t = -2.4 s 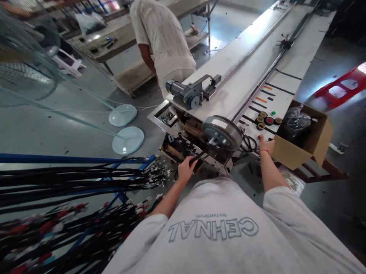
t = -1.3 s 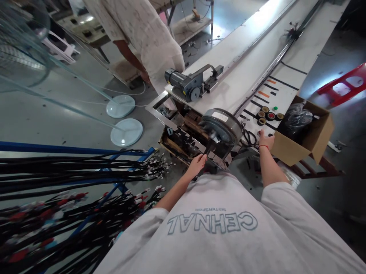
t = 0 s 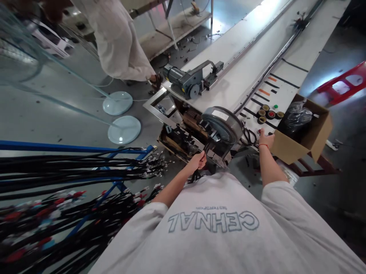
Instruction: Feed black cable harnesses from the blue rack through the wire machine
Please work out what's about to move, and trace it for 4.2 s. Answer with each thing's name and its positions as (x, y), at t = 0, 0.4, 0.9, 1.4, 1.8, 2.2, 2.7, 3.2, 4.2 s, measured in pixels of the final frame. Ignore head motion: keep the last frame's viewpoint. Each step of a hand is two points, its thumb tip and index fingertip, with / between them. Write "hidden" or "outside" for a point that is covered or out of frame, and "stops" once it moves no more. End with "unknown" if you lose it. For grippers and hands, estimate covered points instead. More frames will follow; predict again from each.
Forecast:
black cable harness: (237, 110) (237, 109) (238, 108) (237, 106) (237, 108) (243, 99) (236, 110) (229, 105) (233, 105)
left hand: (205, 149)/(202, 160) (204, 151)/(207, 161) (209, 143)/(207, 152) (202, 150)/(202, 158) (208, 141)/(206, 151) (208, 141)/(208, 146) (220, 136)/(215, 140) (205, 126)/(203, 126) (208, 132)/(200, 141)
right hand: (261, 129)/(269, 134) (262, 128)/(268, 134) (261, 129)/(268, 134) (261, 129)/(269, 134) (262, 126)/(269, 126) (220, 99)/(220, 99) (241, 130)/(241, 128) (252, 148)/(254, 146) (234, 134)/(237, 144)

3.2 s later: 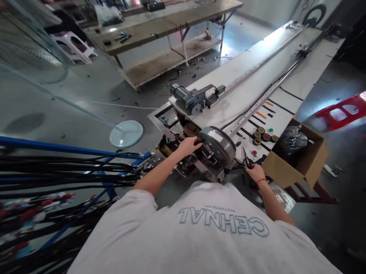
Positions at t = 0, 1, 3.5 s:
black-handled scissors: (248, 161) (238, 155) (246, 154)
left hand: (202, 144)/(200, 143) (203, 150)/(195, 158) unknown
right hand: (246, 170)/(248, 167) (227, 155)/(230, 165) (224, 110)/(222, 116)

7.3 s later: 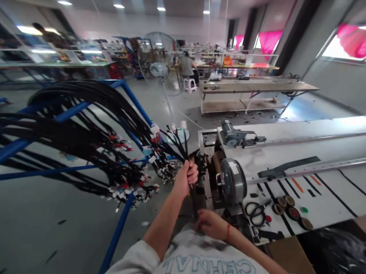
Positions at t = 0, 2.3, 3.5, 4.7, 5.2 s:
black cable harness with colored connectors: (190, 179) (215, 177) (214, 186) hidden hidden
dark sliding clamp arm: (289, 167) (289, 167) (289, 167) (289, 168) (260, 177)
left hand: (189, 161)/(192, 169) (214, 174)/(209, 179) (215, 189)/(211, 192) unknown
right hand: (201, 228)/(199, 227) (225, 178)/(227, 175) (220, 179)/(219, 184) (279, 165)/(285, 170) (269, 169)/(269, 177)

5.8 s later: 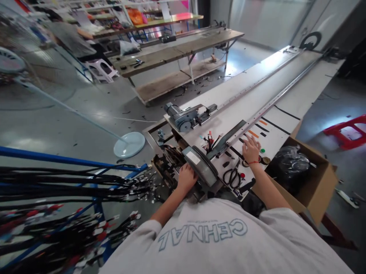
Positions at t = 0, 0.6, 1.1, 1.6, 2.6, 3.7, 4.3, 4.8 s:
black cable harness with colored connectors: (193, 172) (185, 181) (174, 195) (161, 201) (183, 184) (188, 175) (186, 182) (166, 195)
left hand: (198, 171)/(197, 166) (185, 184)/(186, 186) (174, 201)/(175, 203) (144, 222)/(144, 227) (185, 184)/(183, 190) (184, 179)/(184, 187) (185, 188)/(182, 192) (161, 207)/(156, 213)
right hand: (244, 143)/(243, 138) (254, 150)/(260, 152) (252, 151)/(259, 153) (253, 158)/(264, 155) (248, 172)/(257, 180) stops

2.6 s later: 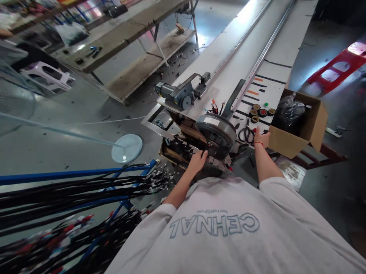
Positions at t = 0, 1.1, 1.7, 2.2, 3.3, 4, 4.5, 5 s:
black cable harness with colored connectors: (204, 152) (206, 144) (205, 152) (192, 167) (206, 151) (198, 160) (205, 148) (208, 144)
left hand: (207, 151)/(206, 158) (204, 148)/(206, 156) (206, 156)/(205, 161) (193, 176)/(189, 183) (208, 152)/(208, 156) (192, 168)/(194, 175) (202, 153)/(205, 157) (209, 147)/(209, 141)
right hand: (257, 127)/(266, 132) (256, 127)/(265, 133) (256, 128)/(265, 133) (256, 128)/(266, 133) (257, 129)/(266, 133) (257, 129)/(266, 133) (245, 118)/(249, 116) (213, 112)/(212, 117)

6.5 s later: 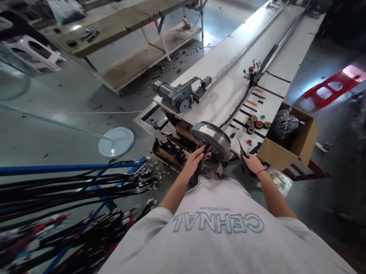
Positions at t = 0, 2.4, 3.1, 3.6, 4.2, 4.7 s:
black cable harness with colored connectors: (204, 155) (195, 150) (198, 156) (199, 159) (197, 161) (198, 157)
left hand: (204, 153)/(207, 149) (194, 156)/(193, 160) (200, 158)/(200, 157) (199, 168)/(199, 169) (197, 170)/(196, 173) (199, 163)/(199, 168)
right hand: (238, 154)/(243, 162) (201, 151)/(201, 151) (194, 149)/(195, 136) unknown

